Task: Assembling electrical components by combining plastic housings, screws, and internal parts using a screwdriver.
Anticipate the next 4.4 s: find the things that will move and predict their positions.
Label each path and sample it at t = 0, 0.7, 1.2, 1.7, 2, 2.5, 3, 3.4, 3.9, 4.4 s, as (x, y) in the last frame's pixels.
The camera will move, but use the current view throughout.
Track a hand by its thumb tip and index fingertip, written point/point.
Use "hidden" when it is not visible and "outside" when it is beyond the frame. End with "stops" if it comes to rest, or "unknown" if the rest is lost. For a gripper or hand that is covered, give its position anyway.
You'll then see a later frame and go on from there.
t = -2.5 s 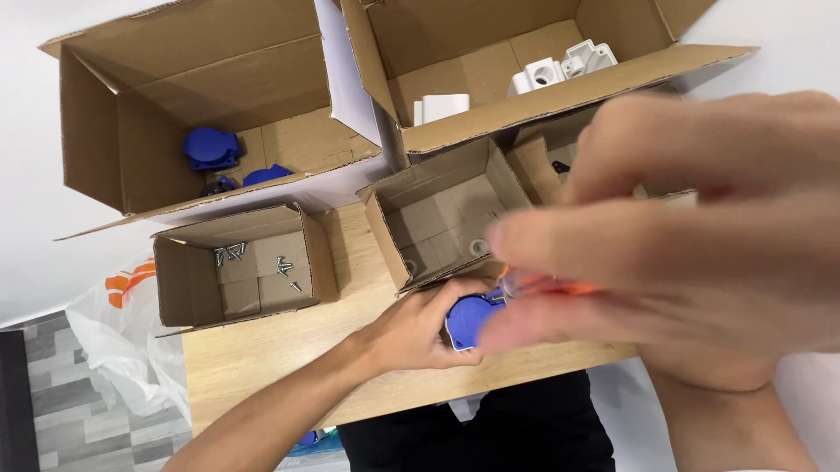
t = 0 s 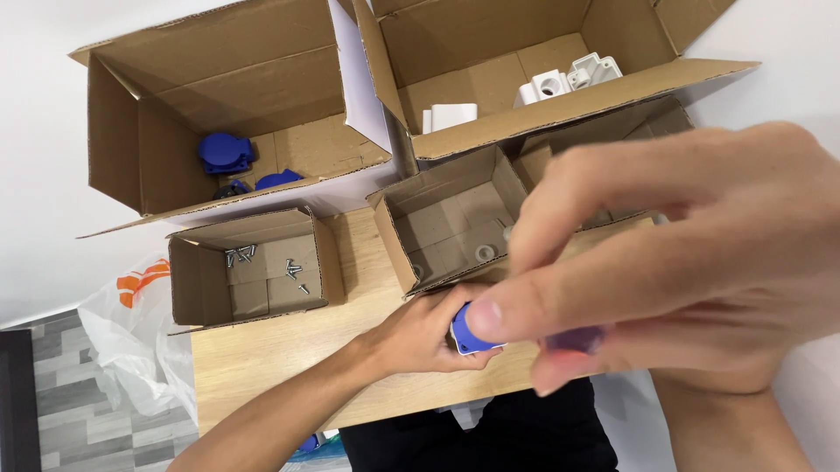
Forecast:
orange-handled screwdriver: hidden hidden hidden (530, 322) (554, 266) (567, 316) (556, 312) (548, 309) (541, 313) (521, 290)

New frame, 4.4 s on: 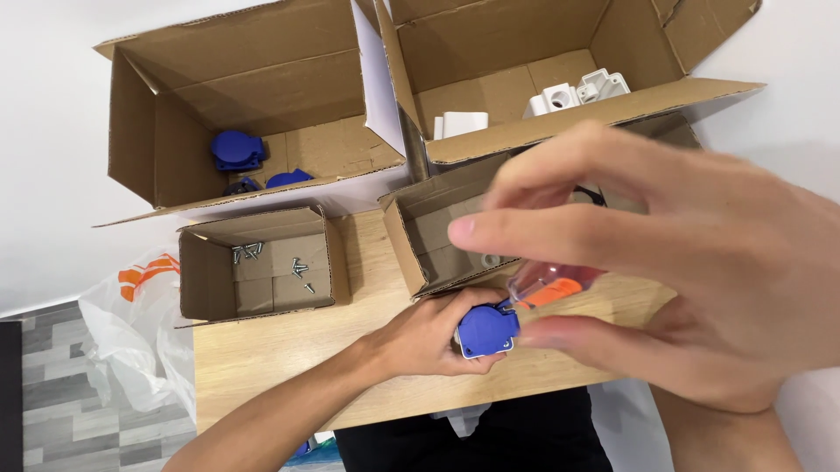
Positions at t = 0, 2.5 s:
orange-handled screwdriver: (545, 285) (429, 197)
white socket housing with blue cap: (487, 330) (507, 323)
left hand: (498, 363)/(500, 294) (519, 341)/(506, 290)
right hand: (524, 330)/(493, 255) (414, 203)/(417, 175)

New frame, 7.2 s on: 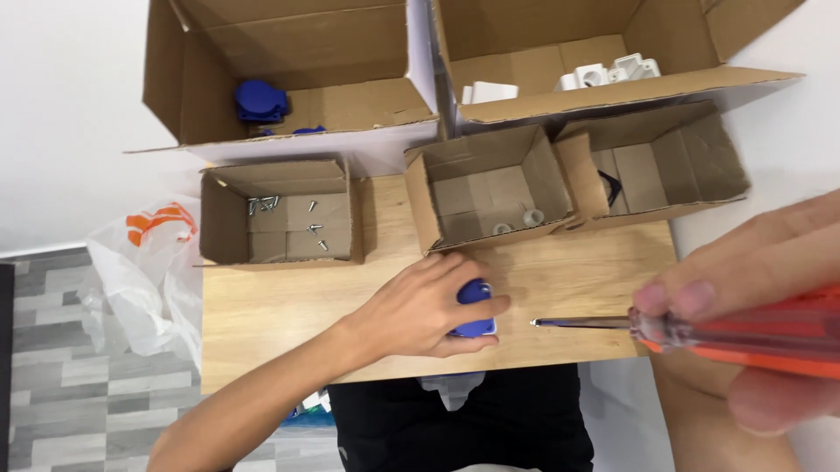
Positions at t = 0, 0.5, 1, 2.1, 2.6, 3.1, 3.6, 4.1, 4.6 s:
orange-handled screwdriver: hidden hidden (514, 276) (481, 270) (477, 290) (463, 287) (461, 289) (483, 305) (461, 300)
white socket housing with blue cap: (474, 308) (421, 295) stops
small silver screw: hidden hidden (420, 304) (421, 310) (419, 322) (423, 324) (426, 327) (420, 331) hidden
left hand: (497, 339)/(502, 306) (452, 295)/(437, 266) (454, 293)/(437, 265) (455, 296)/(437, 268) (455, 300)/(437, 269) (448, 305)/(444, 284) (447, 306)/(444, 287) (448, 306)/(442, 287) (441, 310)/(443, 285)

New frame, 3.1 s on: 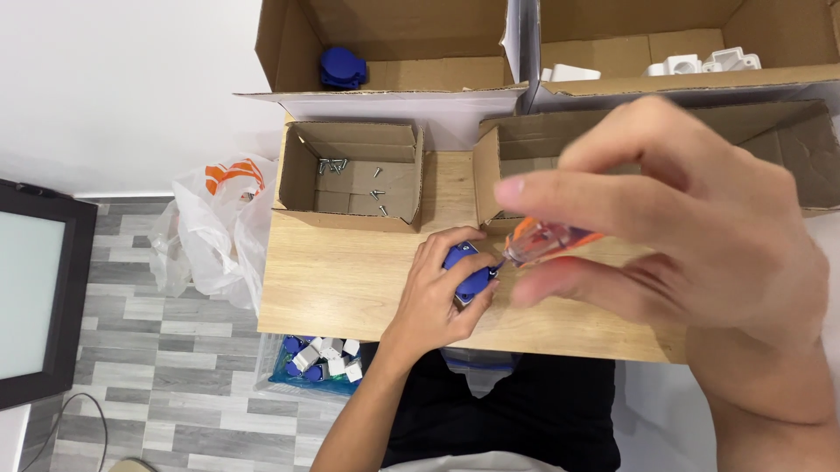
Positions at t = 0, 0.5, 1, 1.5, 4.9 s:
orange-handled screwdriver: (538, 241) (536, 243) (557, 260) (535, 252) hidden
right hand: (525, 258)/(518, 198) (525, 265)/(532, 209) (607, 256)/(547, 211) (485, 284)/(510, 203) unknown

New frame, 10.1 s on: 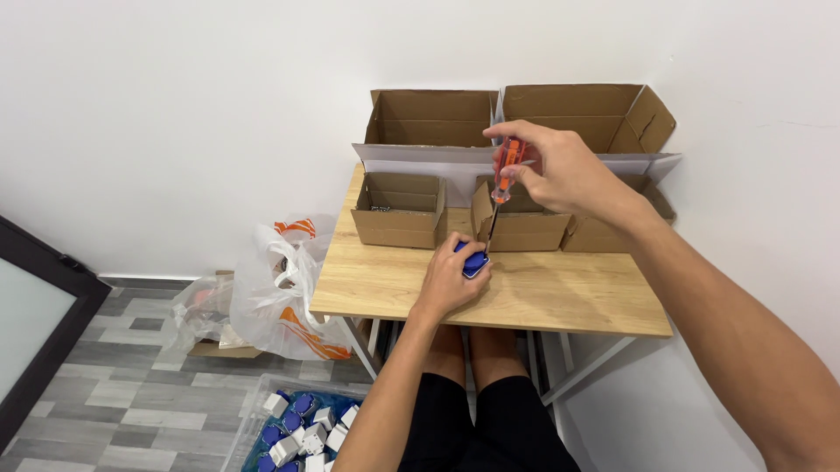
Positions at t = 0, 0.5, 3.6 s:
orange-handled screwdriver: (504, 181) (498, 177) (534, 108)
left hand: (489, 269)/(485, 251) (487, 270)/(483, 253) (505, 223)/(528, 208)
right hand: (506, 170)/(488, 132) (488, 175)/(488, 143) (539, 117)/(556, 81)

